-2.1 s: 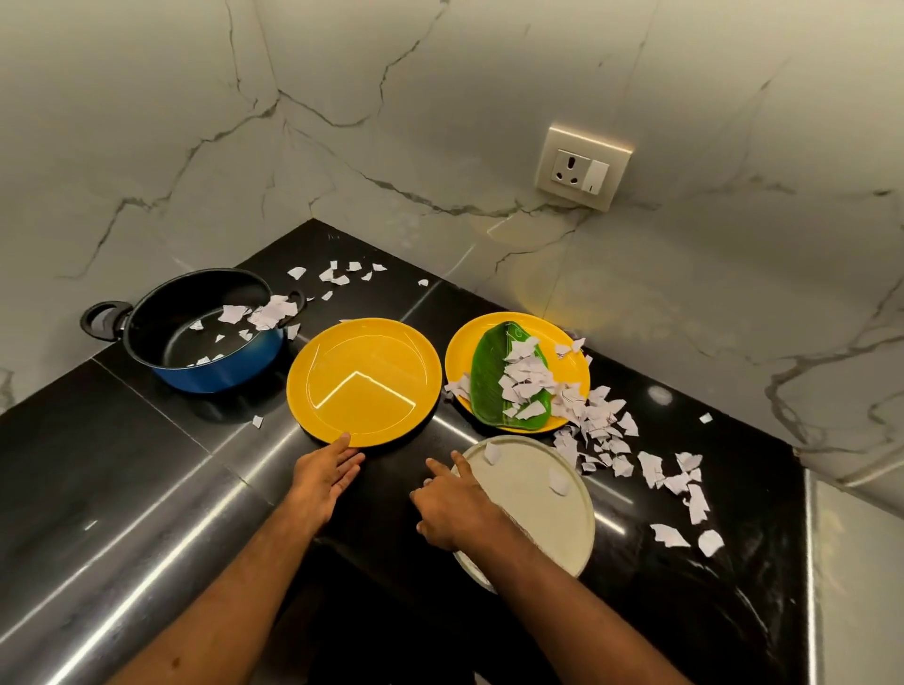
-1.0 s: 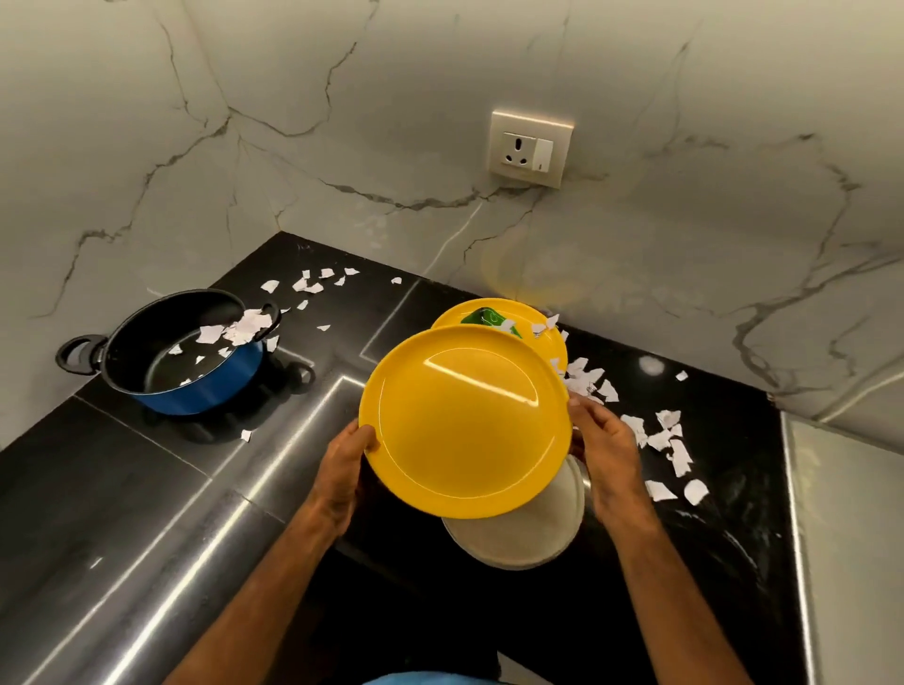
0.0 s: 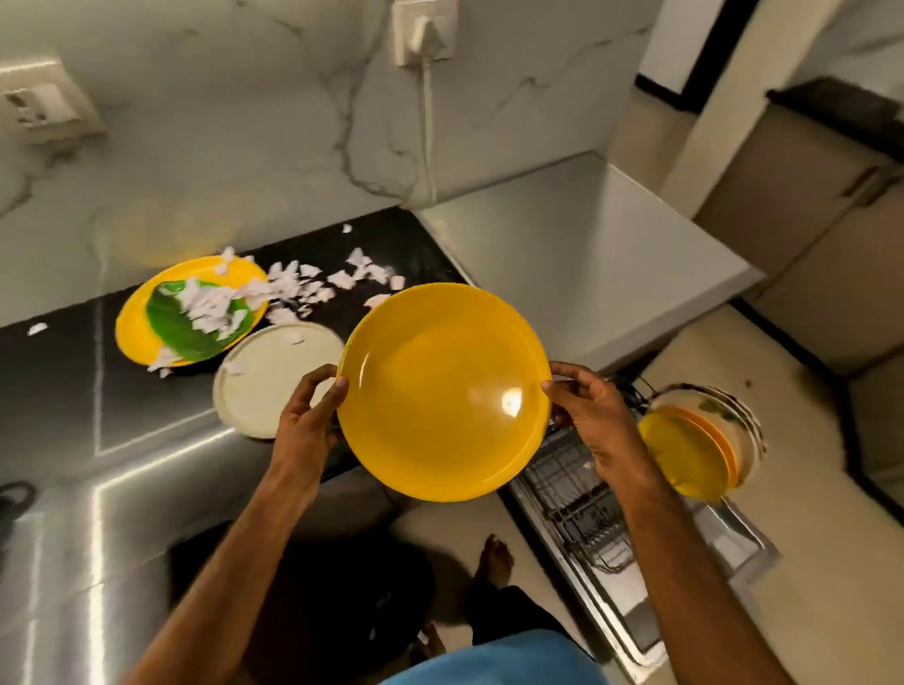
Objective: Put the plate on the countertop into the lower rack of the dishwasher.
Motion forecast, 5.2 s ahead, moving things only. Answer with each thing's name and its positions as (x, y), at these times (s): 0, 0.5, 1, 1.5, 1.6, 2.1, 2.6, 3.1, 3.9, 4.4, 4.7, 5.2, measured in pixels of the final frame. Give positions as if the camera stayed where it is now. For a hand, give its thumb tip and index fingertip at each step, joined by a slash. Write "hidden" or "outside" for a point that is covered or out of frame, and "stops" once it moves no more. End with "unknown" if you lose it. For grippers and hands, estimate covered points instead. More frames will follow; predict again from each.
yellow plate: (444, 391) (669, 376) (756, 405) (706, 427) (700, 431) (682, 448) (669, 458) (694, 449) (661, 428) stops
left hand: (343, 384)/(345, 371) (598, 343)/(598, 328) (719, 355)/(729, 351) (675, 378)/(692, 378) (669, 383)/(684, 383) (663, 405)/(669, 403) (652, 431)/(659, 413) (695, 417)/(711, 396) (664, 323)/(661, 277) (479, 347)/(453, 298) (371, 385)/(335, 341) (292, 404)/(254, 368)
right hand: (545, 388)/(546, 370) (765, 423)/(772, 414) (852, 446)/(835, 428) (766, 456)/(759, 454) (758, 456)/(750, 456) (743, 462)/(735, 469) (722, 481)/(717, 479) (747, 439)/(754, 443) (759, 319)/(760, 303) (584, 312)/(586, 284) (491, 344)/(498, 307) (392, 355)/(397, 313)

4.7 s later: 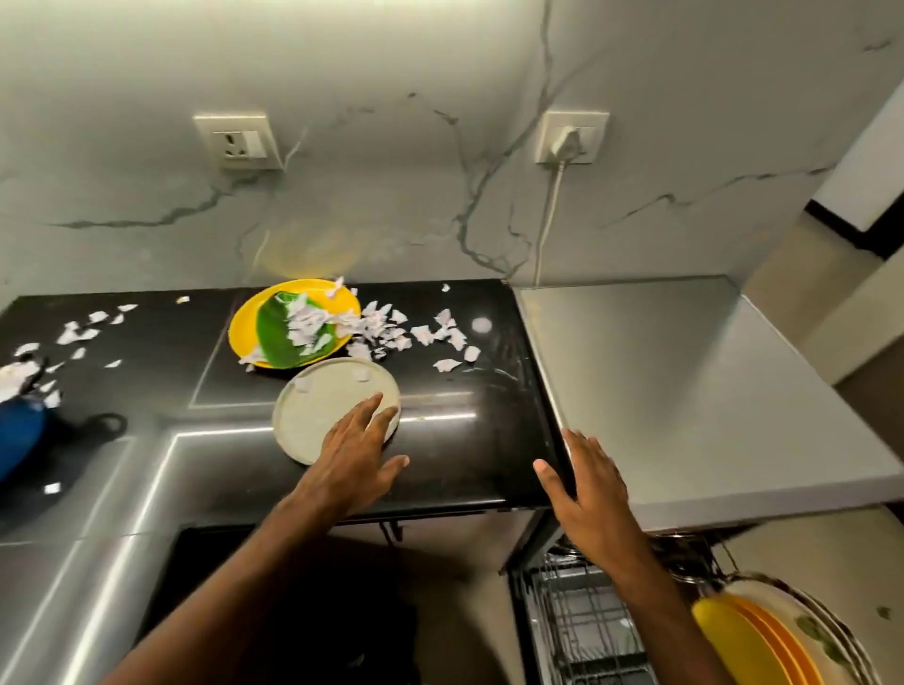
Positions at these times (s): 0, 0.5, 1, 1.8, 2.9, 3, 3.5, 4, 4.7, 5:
yellow plate: (294, 323) (294, 323) (294, 323) (294, 323) (294, 323) (294, 323) (303, 319) (294, 312) (329, 309) (325, 313)
green leaf-shaped tray: (295, 329) (295, 329) (295, 329) (297, 326) (343, 395) (342, 394) (339, 380) (337, 397) stops
left hand: (408, 457)/(393, 401) (334, 444)/(319, 397) (315, 385)/(297, 369) (287, 370)/(274, 368) (300, 431)/(300, 436) (297, 420)/(294, 434) (278, 352)/(274, 357) (277, 337)/(273, 332) (298, 339)/(303, 338) (290, 346)/(292, 342)
right hand: (542, 466)/(566, 426) (439, 434)/(462, 393) (402, 375)/(420, 340) (400, 335)/(409, 310) (362, 387)/(357, 365) (364, 381)/(360, 359) (372, 360)/(367, 340) (361, 335)/(356, 324) (294, 281)/(278, 315) (296, 302)/(286, 305)

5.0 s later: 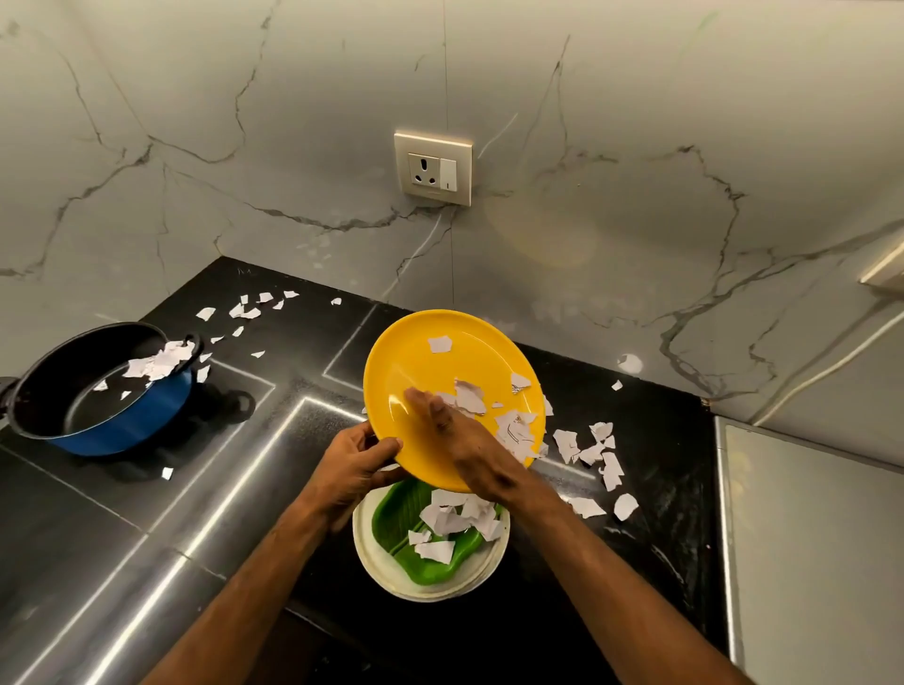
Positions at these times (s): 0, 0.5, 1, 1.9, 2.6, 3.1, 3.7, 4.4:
yellow plate: (455, 400) (436, 396) (426, 357) (482, 458) outside outside outside outside
left hand: (400, 443)/(405, 435) (392, 445)/(389, 426) (388, 417)/(381, 402) (385, 423)/(390, 411) (635, 662)/(640, 650) outside outside outside
right hand: (421, 407)/(413, 389) (461, 381)/(480, 355) (461, 429)/(461, 410) (613, 462)/(609, 452) outside unknown

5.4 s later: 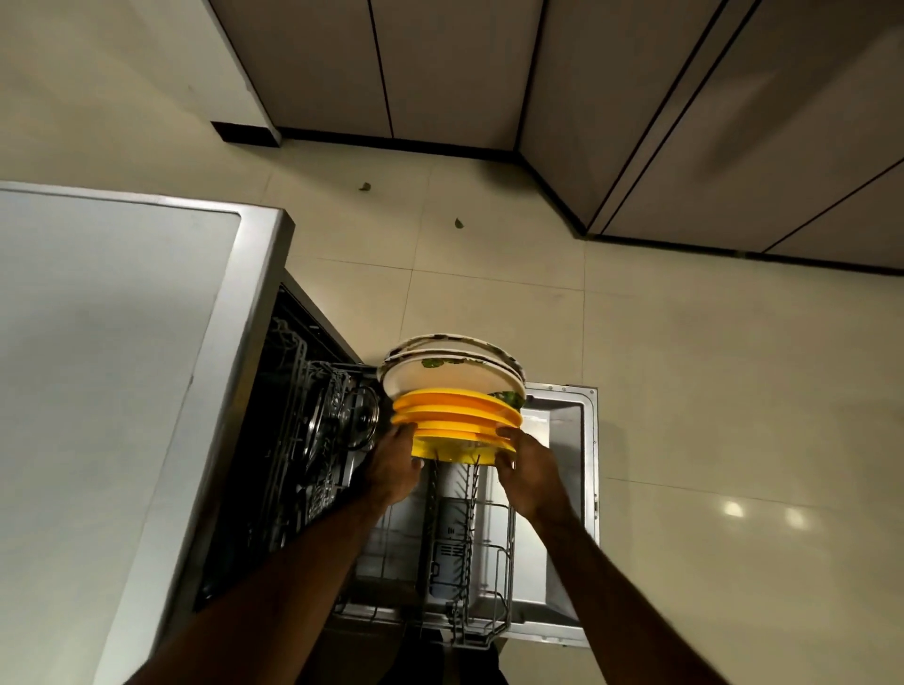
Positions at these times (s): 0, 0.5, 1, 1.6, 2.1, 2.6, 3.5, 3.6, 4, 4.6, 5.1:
left hand: (419, 461)/(413, 424) (405, 505)/(371, 433) outside unknown
right hand: (497, 452)/(497, 432) (474, 489)/(484, 417) outside/(41, 632) unknown

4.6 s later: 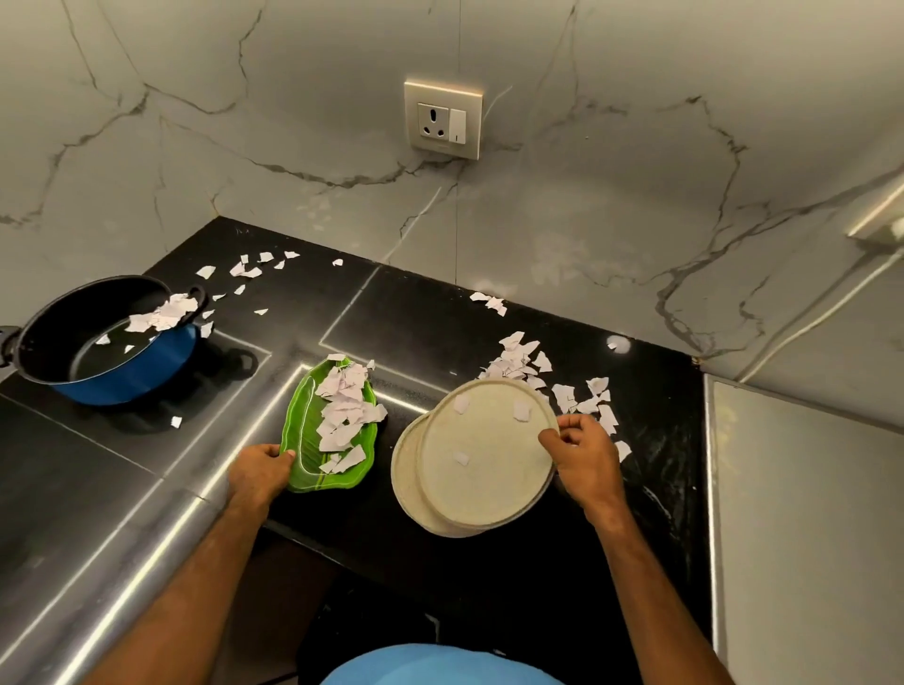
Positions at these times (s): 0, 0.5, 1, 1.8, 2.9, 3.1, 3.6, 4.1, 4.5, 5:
larger off-white plate: (487, 452) (458, 455) (511, 472) (635, 602) outside outside outside outside outside outside
left hand: (291, 452)/(287, 457) (521, 474)/(535, 423) (448, 427)/(448, 414) (586, 541)/(597, 526) outside outside outside outside outside outside
right hand: (543, 433)/(555, 425) (522, 443)/(537, 444) (588, 499)/(604, 494) outside outside outside outside outside outside outside

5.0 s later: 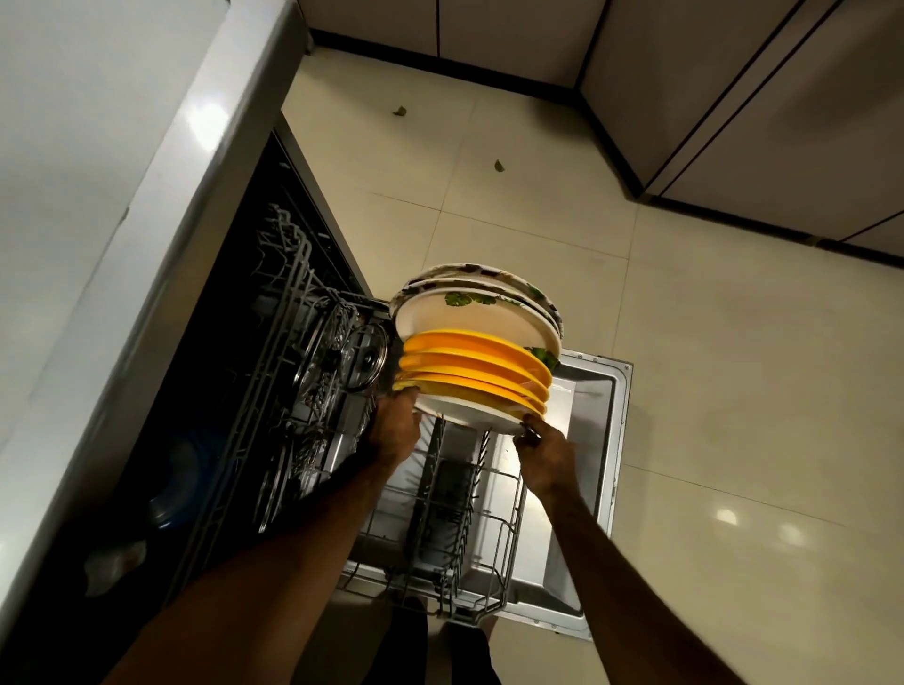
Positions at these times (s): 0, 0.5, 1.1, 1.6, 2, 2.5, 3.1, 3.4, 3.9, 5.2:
larger off-white plate: (469, 414) (473, 412) (442, 408) (442, 408) (442, 408) (442, 408) hidden hidden hidden hidden
left hand: (414, 411)/(420, 404) (442, 435)/(434, 387) (261, 619)/(201, 454) unknown
right hand: (519, 437)/(516, 424) (509, 443)/(519, 404) (472, 570)/(477, 421) unknown

